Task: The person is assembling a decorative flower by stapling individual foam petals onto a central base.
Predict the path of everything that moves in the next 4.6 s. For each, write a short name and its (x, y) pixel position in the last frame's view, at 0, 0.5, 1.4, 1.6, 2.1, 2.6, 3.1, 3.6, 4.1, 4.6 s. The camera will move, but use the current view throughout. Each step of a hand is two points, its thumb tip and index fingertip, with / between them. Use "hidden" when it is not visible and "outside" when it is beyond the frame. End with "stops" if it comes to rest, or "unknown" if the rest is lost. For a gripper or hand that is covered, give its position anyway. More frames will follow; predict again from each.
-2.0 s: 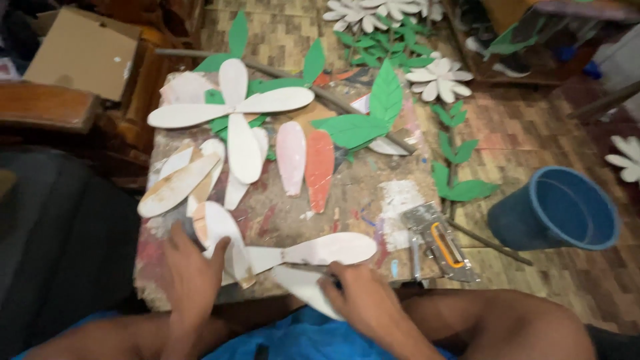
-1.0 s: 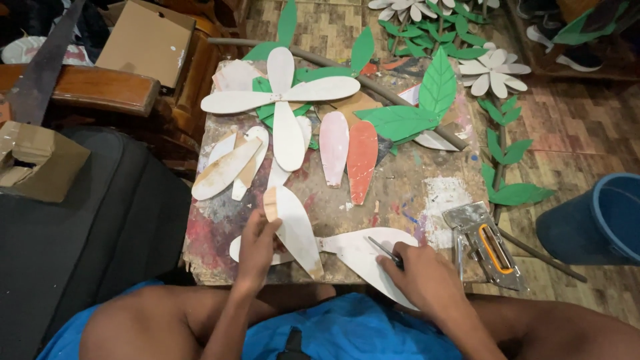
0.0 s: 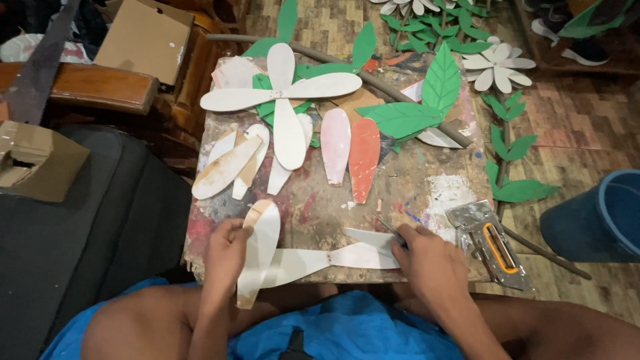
white foam petal with tan-stained tip: (258, 250) (203, 249) (311, 219) (302, 209) (304, 214) (316, 202) (323, 202) stops
plain white foam petal: (380, 243) (309, 204) (368, 317) (361, 314) (353, 314) (348, 313) (348, 313) (354, 320) (360, 306) (347, 320)
black-handled screwdriver: (396, 235) (393, 262) (388, 305) (382, 303) (375, 302) (370, 299) (368, 299) (369, 300) (377, 282) (362, 298)
left hand: (248, 229)/(252, 228) (185, 234)/(183, 232) (297, 211)/(295, 198) (289, 205)/(283, 187) (301, 196)/(311, 201) (315, 190)/(303, 174) (324, 193)/(304, 166) (322, 191)/(303, 165) stops
right hand: (393, 244)/(401, 239) (331, 204)/(332, 198) (376, 320)/(383, 318) (368, 313)/(374, 309) (358, 307)/(364, 303) (353, 303)/(361, 309) (353, 301)/(363, 313) (355, 307)/(359, 313) (364, 286)/(371, 300) (347, 306)/(350, 319)

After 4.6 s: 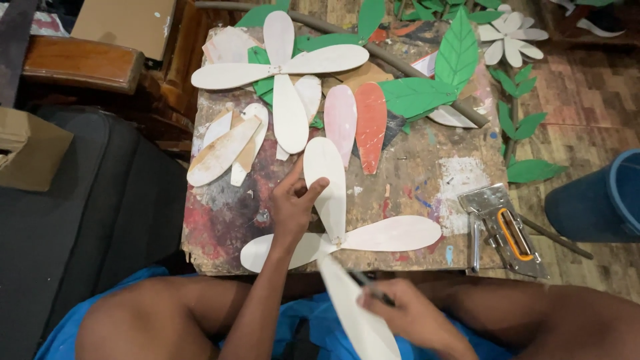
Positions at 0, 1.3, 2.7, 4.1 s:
white foam petal with tan-stained tip: (327, 186) (287, 196) (288, 201) (287, 189)
plain white foam petal: (358, 314) (372, 217) (372, 217) (374, 242)
black-handled screwdriver: (373, 290) (368, 272) (376, 272) (417, 282)
left hand: (324, 179)/(303, 150) (260, 193)/(249, 171) (263, 201)/(252, 182) (278, 180)/(261, 162)
right hand: (358, 299)/(361, 312) (336, 281)/(343, 279) (351, 266)/(346, 264) (390, 279)/(395, 280)

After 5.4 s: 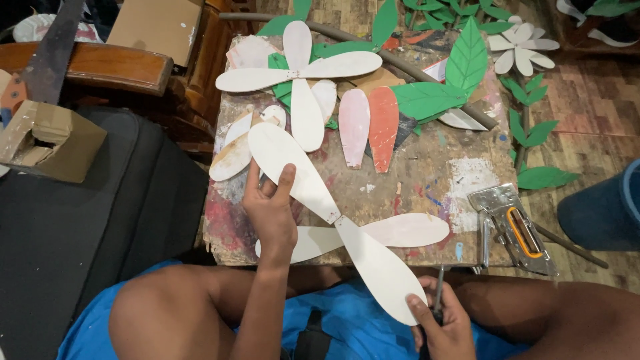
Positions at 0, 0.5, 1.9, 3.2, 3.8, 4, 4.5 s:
white foam petal with tan-stained tip: (292, 170) (292, 170) (334, 190) (334, 194) stops
plain white foam petal: (382, 272) (381, 273) (377, 296) (364, 302) (359, 304) stops
black-handled screwdriver: (437, 307) (437, 306) (418, 328) (398, 329) (385, 330) stops
left hand: (292, 168)/(259, 148) (291, 168)/(258, 151) (332, 189)/(326, 172) (325, 195)/(320, 176) (328, 195)/(320, 172) (329, 196)/(321, 175) (327, 201)/(316, 180)
right hand: (411, 296)/(414, 286) (410, 294)/(413, 286) (392, 316)/(399, 319) (378, 325)/(384, 325) (365, 322)/(366, 315) (365, 323)/(366, 318) (364, 323)/(365, 324)

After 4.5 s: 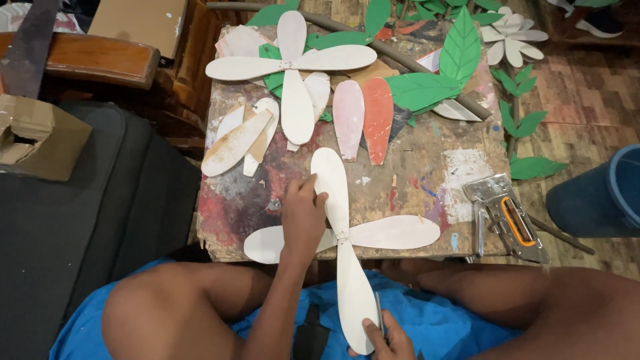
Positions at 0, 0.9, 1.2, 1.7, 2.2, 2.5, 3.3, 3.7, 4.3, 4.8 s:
black-handled screwdriver: (381, 322) (389, 323) (437, 291) (433, 227) (430, 167) stops
left hand: (323, 195)/(311, 174) (352, 277)/(338, 291) (348, 285)/(342, 299) (349, 282)/(333, 298) (348, 282)/(343, 299) (348, 282)/(347, 296) (346, 283)/(347, 294) (345, 281)/(348, 289) (344, 280)/(337, 300) (343, 279)/(339, 301)
right hand: (361, 315)/(362, 316) (371, 318)/(374, 326) (414, 288)/(435, 283) (405, 157)/(420, 148) (335, 212)/(349, 186) (340, 200)/(353, 207) (339, 204)/(352, 214) (341, 205)/(356, 211) stops

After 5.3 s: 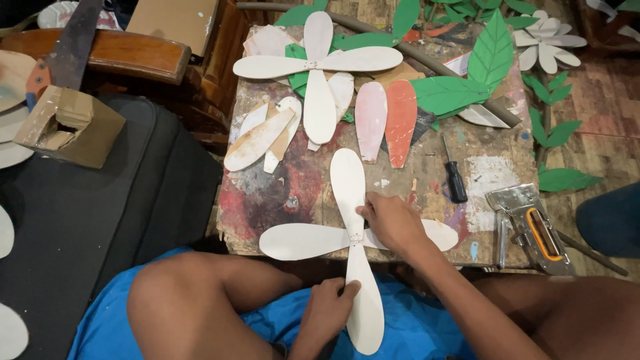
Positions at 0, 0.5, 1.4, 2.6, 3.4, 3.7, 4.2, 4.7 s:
left hand: (357, 281)/(349, 303) (357, 280)/(352, 301) (357, 281)/(345, 302) (356, 277)/(349, 299) (362, 267)/(352, 206) (363, 266)/(354, 196) (363, 261)/(355, 192) (361, 259)/(354, 194)
right hand: (361, 206)/(373, 217) (349, 225)/(371, 224) (352, 219)/(372, 223) (354, 215)/(369, 221) (356, 221)/(363, 221) (355, 221)/(364, 221) (356, 222)/(368, 220) (349, 229)/(368, 223)

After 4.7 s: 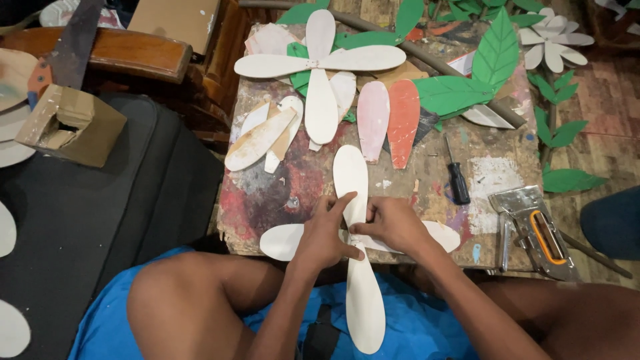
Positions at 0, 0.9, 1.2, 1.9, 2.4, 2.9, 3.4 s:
left hand: (362, 262)/(356, 195) (363, 254)/(337, 175) (363, 255)/(358, 193) (347, 249)/(367, 188) (352, 254)/(366, 199) (355, 255)/(368, 194) (352, 255)/(374, 196)
right hand: (350, 231)/(369, 225) (352, 232)/(370, 223) (353, 231)/(370, 223) (352, 232)/(367, 221) (357, 220)/(364, 218) stops

